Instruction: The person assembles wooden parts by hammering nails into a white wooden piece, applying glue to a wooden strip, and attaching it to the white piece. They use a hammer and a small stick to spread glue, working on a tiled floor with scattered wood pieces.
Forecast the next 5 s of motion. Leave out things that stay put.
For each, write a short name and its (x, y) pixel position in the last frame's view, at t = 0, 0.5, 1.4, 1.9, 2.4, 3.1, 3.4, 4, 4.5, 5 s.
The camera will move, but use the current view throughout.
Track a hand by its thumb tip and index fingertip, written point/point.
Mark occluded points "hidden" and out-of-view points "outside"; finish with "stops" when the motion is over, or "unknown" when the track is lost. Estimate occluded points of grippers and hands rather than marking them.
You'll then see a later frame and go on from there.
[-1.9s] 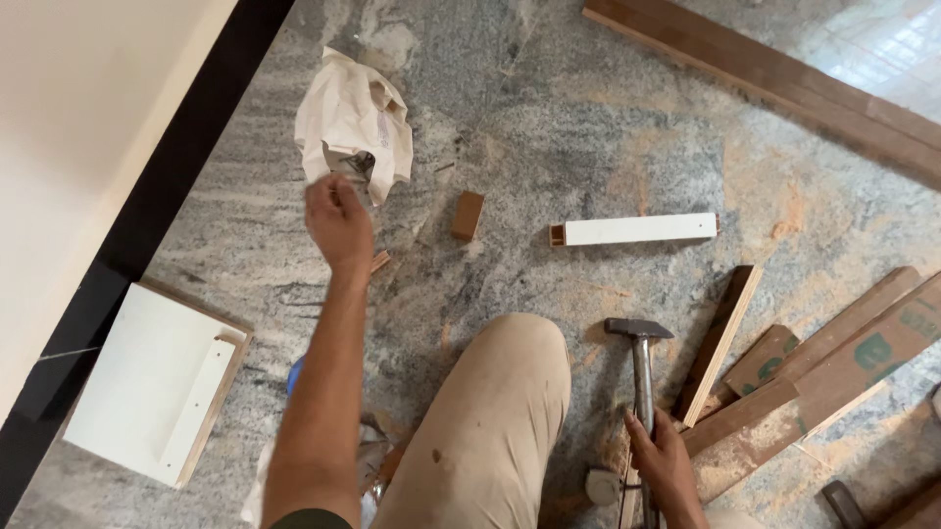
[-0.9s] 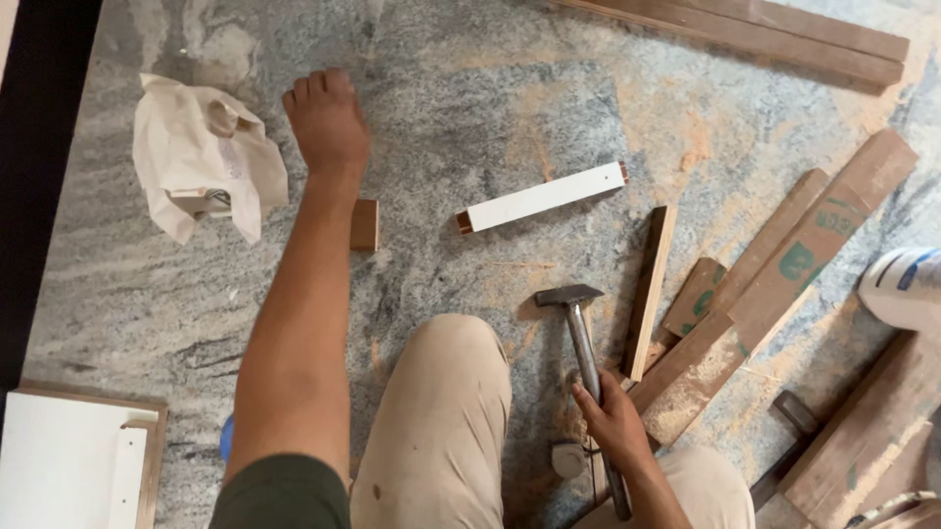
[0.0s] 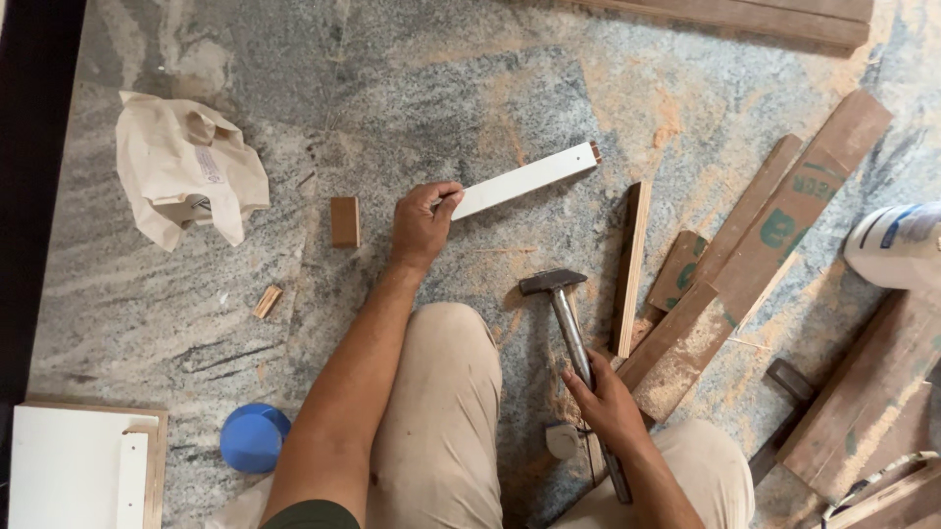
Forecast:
steel hammer: (572, 335) (570, 334) (511, 238) (511, 235) (535, 241) (540, 248) (542, 242) (503, 237) (522, 247) (524, 254)
narrow white-faced wooden piece: (519, 182) (519, 182) (525, 185) (527, 186) (525, 187) (530, 186) (533, 188) (533, 188) (538, 196) (543, 200)
left hand: (457, 196)/(455, 189) (460, 199)/(460, 192) (462, 208)/(453, 176) (462, 207)/(452, 178) (470, 233)/(447, 186) (466, 231)/(455, 203) (469, 234)/(457, 207) (467, 234)/(457, 200) (470, 237)/(463, 206) (473, 238)/(465, 217)
right hand: (565, 372)/(582, 351) (567, 376)/(583, 354) (538, 301)/(539, 257) (538, 295)/(533, 254) (560, 308)/(562, 268) (562, 309)/(566, 270) (558, 295)/(555, 271) (541, 292)/(532, 256) (556, 295)/(552, 257) (553, 305)/(546, 266)

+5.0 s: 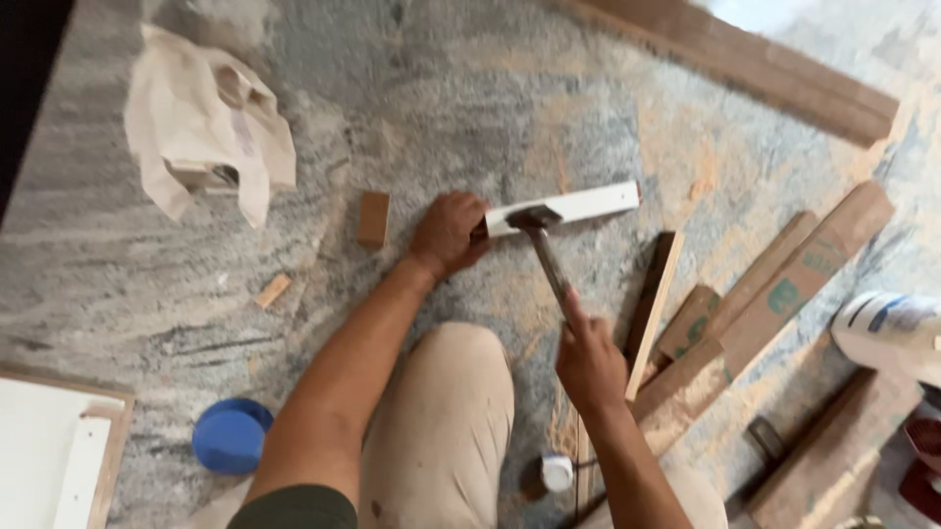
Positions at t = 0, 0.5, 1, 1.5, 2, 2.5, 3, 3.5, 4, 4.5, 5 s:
steel hammer: (550, 267) (552, 272) (564, 256) (559, 258) (603, 254) (578, 296) (622, 313) (631, 314) (618, 328) (625, 336) (585, 303)
narrow white-faced wooden piece: (559, 209) (558, 220) (560, 199) (558, 199) (551, 198) (551, 196) (460, 215) (456, 220) (456, 220) (466, 221) (463, 225)
left hand: (492, 239)/(487, 216) (489, 247)/(489, 221) (493, 233)/(485, 208) (489, 237)/(484, 203) (490, 239)/(486, 209) (488, 233)/(482, 201) (399, 265)/(382, 243) (192, 126)/(187, 130) (304, 237)/(302, 226) (473, 214)/(473, 206) (474, 229)/(476, 218)
right hand: (570, 324)/(572, 285) (569, 328)/(576, 291) (566, 316)/(578, 283) (566, 323)/(576, 288) (593, 330)/(597, 310) (577, 361)/(602, 323) (597, 370)/(631, 338) (609, 362)/(643, 337) (597, 376)/(629, 343) (601, 390)/(634, 356) (581, 371)/(611, 334)

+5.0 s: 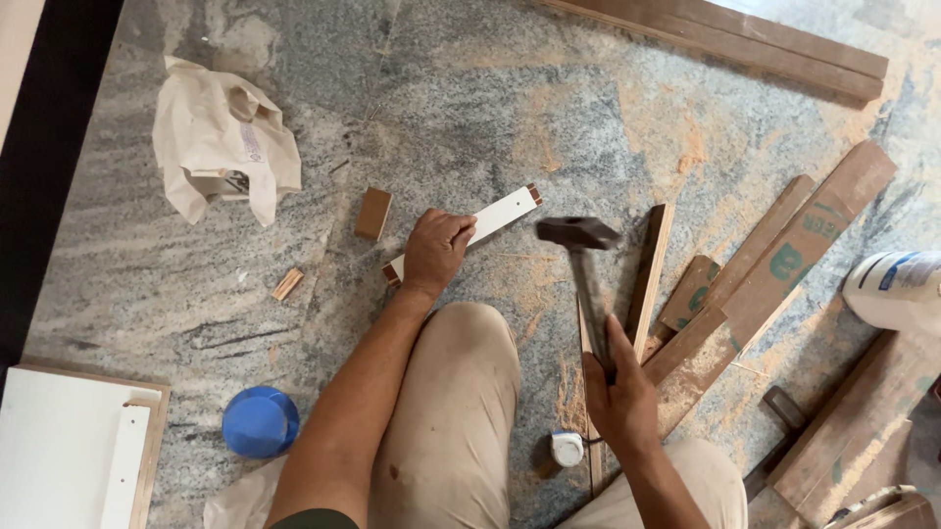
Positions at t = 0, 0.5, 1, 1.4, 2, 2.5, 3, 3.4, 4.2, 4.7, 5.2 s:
steel hammer: (587, 291) (514, 259) (541, 259) (508, 255) (546, 251) (564, 262) (594, 286) (574, 264) (557, 281) (574, 378) (558, 422)
narrow white-faced wooden piece: (466, 231) (470, 231) (473, 233) (470, 228) (470, 234) (472, 236) (474, 234) (474, 233) (469, 210) (505, 191) (620, 329)
left hand: (473, 230)/(473, 220) (475, 231)/(464, 194) (479, 240)/(461, 196) (469, 253)/(453, 234) (468, 253)/(451, 232) (468, 250)/(452, 231) (470, 252)/(453, 229) (470, 250)/(450, 227) (467, 239)/(443, 217) (518, 222)/(495, 198) (621, 373)/(621, 354)
right hand: (589, 359)/(616, 320) (547, 319)/(546, 281) (562, 321)/(570, 282) (539, 315)/(537, 276) (566, 313)/(570, 281) (570, 321)/(571, 293) (569, 329)/(580, 310) (554, 324)/(561, 286) (559, 338)/(573, 296) (557, 398)/(579, 361) (603, 428)/(628, 368)

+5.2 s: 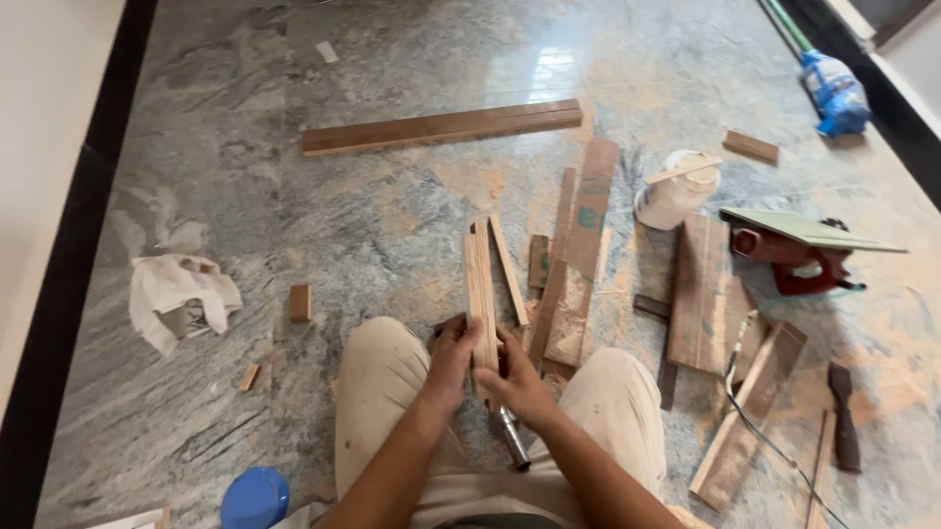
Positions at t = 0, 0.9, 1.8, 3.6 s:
steel hammer: (500, 420) (500, 420) (500, 420) (516, 337)
narrow white-faced wooden piece: (481, 309) (440, 338) (216, 383) outside
left hand: (474, 323)/(481, 319) (434, 338)/(441, 339) (242, 409)/(169, 422) outside
right hand: (482, 366)/(491, 326) (482, 391)/(478, 358) (511, 341)/(488, 330) (511, 367)/(515, 368)

